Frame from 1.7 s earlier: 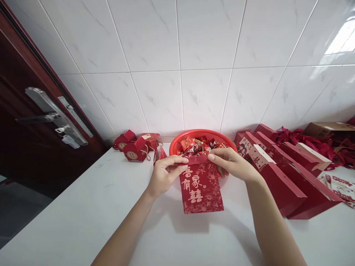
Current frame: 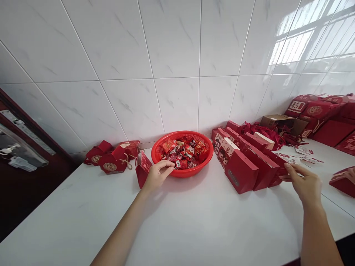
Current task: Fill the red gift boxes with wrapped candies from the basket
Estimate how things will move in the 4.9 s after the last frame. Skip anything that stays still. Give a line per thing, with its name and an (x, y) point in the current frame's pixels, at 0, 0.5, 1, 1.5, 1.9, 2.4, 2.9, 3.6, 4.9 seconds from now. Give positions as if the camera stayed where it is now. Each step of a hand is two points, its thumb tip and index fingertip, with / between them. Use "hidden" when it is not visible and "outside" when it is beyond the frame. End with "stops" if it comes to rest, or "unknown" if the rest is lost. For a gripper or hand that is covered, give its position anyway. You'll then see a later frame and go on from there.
red paper gift bag with gold characters: (143, 168) (143, 168) (144, 174) (168, 199) (181, 201) (178, 193) stops
left hand: (174, 167)/(175, 166) (174, 170)/(176, 170) (139, 162)/(134, 155) (143, 190)/(153, 193) (164, 200)/(176, 201) (165, 179)/(174, 181) (166, 162)/(171, 164) (181, 174)/(184, 163) (187, 145)/(185, 148)

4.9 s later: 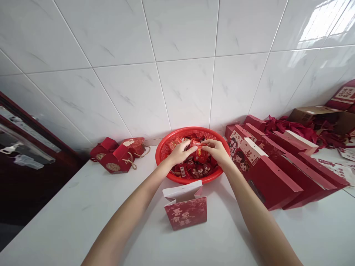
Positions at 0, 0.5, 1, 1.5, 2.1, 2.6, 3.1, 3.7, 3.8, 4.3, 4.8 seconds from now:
handful of red wrapped candies: hidden hidden (204, 148) (204, 144) (219, 140) (219, 141) (219, 141) (213, 140) stops
left hand: (197, 146)/(195, 149) (189, 145)/(192, 149) (190, 148)/(194, 140) (199, 153)/(200, 144) (201, 165)/(203, 160) (210, 153)/(211, 149) (210, 143)/(205, 144) (209, 138)/(206, 143) (202, 133)/(203, 140) (199, 151)/(199, 150) (202, 147)/(200, 146)
right hand: (202, 147)/(200, 145) (203, 145)/(203, 144) (200, 148)/(200, 146) (205, 141)/(207, 142) (217, 136)/(221, 138) (220, 132)/(221, 136) (219, 132)/(219, 133) (209, 136)/(213, 136) (211, 134)/(215, 136) (214, 134)/(218, 136) (215, 134)/(217, 135)

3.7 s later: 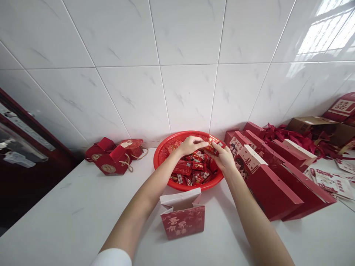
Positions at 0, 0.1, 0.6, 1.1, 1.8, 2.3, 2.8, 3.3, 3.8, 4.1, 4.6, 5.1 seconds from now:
red paper gift bag with gold characters: (183, 217) (183, 217) (183, 217) (183, 217) (183, 217) (183, 217) (190, 213) (191, 215) (191, 219) (191, 215) (190, 221) (189, 228)
handful of red wrapped candies: (214, 146) (214, 146) (214, 147) (215, 148) (211, 144) (214, 160) (197, 171) (197, 176) (193, 194) (191, 191) (187, 185) (186, 184)
left hand: (210, 144)/(206, 149) (202, 138)/(203, 145) (198, 156)/(198, 155) (202, 152)/(199, 151) (195, 144)/(193, 145) (171, 199)/(173, 202) (184, 191)/(185, 197) (185, 204)/(189, 187) (187, 209)/(193, 187) (186, 208)/(189, 186) (187, 206)/(193, 185) (182, 191)/(185, 183)
right hand: (210, 142)/(213, 142) (212, 140)/(215, 141) (215, 140)/(218, 142) (215, 140)/(217, 141) (202, 145)/(203, 142) (201, 166)/(201, 154) (187, 179)/(188, 174) (191, 186)/(192, 184) (190, 202)/(185, 200) (189, 185)/(196, 179) (189, 187)/(188, 175) (191, 188)/(187, 182)

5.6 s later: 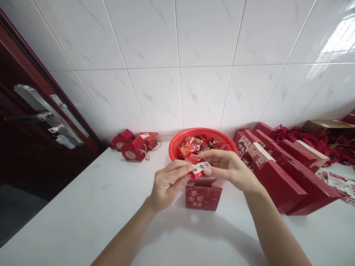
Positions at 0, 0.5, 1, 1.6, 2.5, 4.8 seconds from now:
red paper gift bag with gold characters: (203, 196) (202, 193) (202, 191) (199, 185) (204, 189) (338, 185)
handful of red wrapped candies: (200, 170) (209, 171) hidden hidden hidden hidden
left hand: (188, 175)/(199, 169) (196, 175)/(203, 175) (197, 179)/(200, 167) (183, 164)/(182, 156) (186, 167)/(187, 159) (106, 191)/(109, 180)
right hand: (204, 171)/(197, 159) (212, 173)/(209, 170) (209, 167)/(207, 170) (206, 162)/(210, 167) (209, 161)/(211, 169) (216, 235)/(219, 249)

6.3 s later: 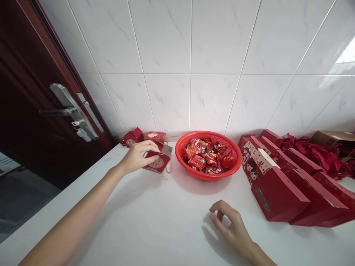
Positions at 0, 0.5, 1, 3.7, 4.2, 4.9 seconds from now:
small red gift box with rope handle: (158, 158) (203, 214) (202, 201) (207, 202) stops
left hand: (158, 156)/(158, 157) (208, 214)/(206, 218) (198, 197)/(193, 206) unknown
right hand: (213, 213)/(212, 217) (209, 182)/(224, 190) (213, 181)/(224, 187) unknown

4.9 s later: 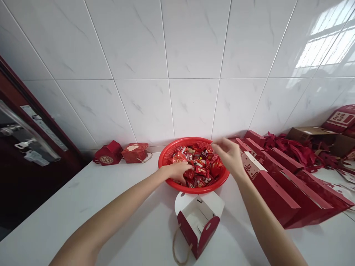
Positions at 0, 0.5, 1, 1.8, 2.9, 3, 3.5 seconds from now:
red and white wrapped candies: hidden hidden hidden hidden (196, 155) (198, 156) (204, 156)
left hand: (183, 184)/(192, 174) (187, 163)/(192, 156) (199, 156)/(201, 153) (181, 185)/(183, 173) (200, 158)/(200, 151) (201, 159)/(200, 152) (189, 168)/(194, 165)
right hand: (212, 144)/(211, 147) (201, 160)/(200, 161) (200, 161)/(200, 156) (204, 159)/(203, 158) (197, 161)/(201, 159) (199, 160)/(203, 158) (203, 158)/(207, 156)

